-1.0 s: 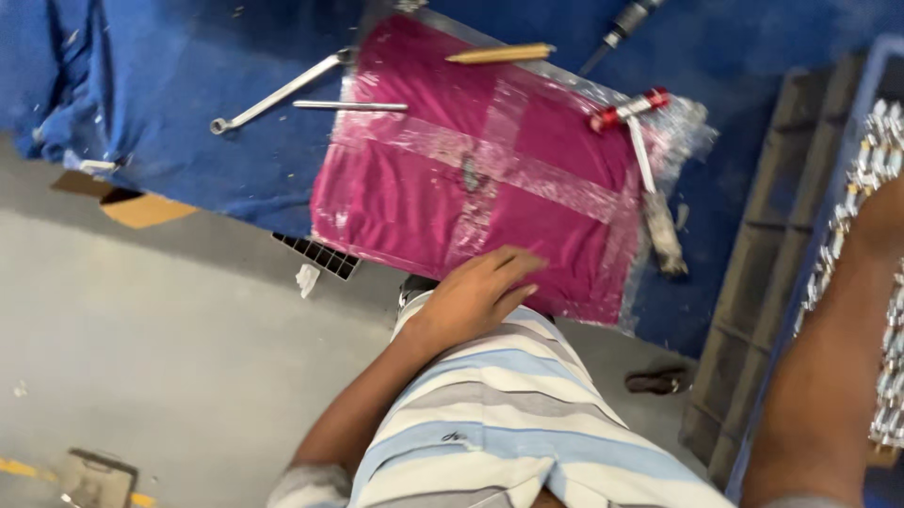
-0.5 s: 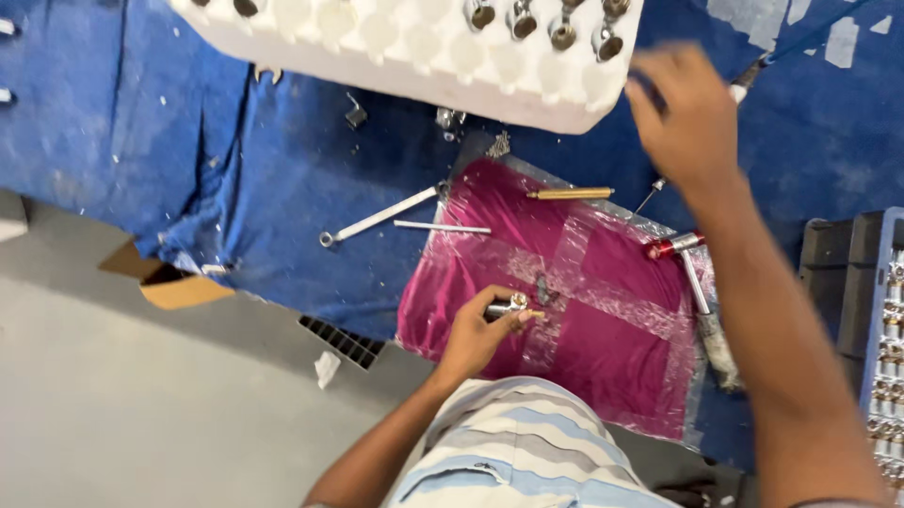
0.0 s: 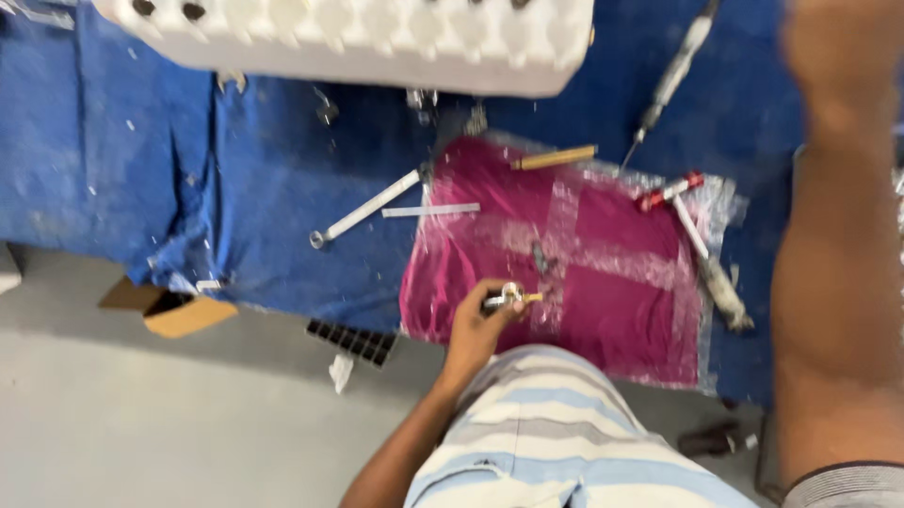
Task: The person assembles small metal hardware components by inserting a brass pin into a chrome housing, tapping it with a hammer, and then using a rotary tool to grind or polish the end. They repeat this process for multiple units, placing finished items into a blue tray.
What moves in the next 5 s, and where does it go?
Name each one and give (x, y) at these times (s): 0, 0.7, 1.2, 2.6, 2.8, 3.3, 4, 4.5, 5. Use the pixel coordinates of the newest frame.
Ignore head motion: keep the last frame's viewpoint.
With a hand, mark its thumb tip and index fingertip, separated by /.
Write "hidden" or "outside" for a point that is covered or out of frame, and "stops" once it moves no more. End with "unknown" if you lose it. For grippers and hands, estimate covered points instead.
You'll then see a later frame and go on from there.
chrome valve body with brass pin: (508, 296) (625, 352) (639, 357) (625, 319) (620, 316) (633, 336) (576, 331) (517, 325) (237, 358)
chrome cylindrical handle cap: hidden (652, 359) (656, 358) (638, 345) (639, 342) (657, 359) (603, 347) (545, 323) (574, 231)
left hand: (521, 304)/(516, 288) (620, 359)/(634, 340) (640, 366)/(648, 347) (614, 312)/(634, 318) (608, 314)/(628, 316) (634, 345)/(638, 335) (583, 343)/(580, 323) (520, 338)/(513, 318) (255, 346)/(238, 342)

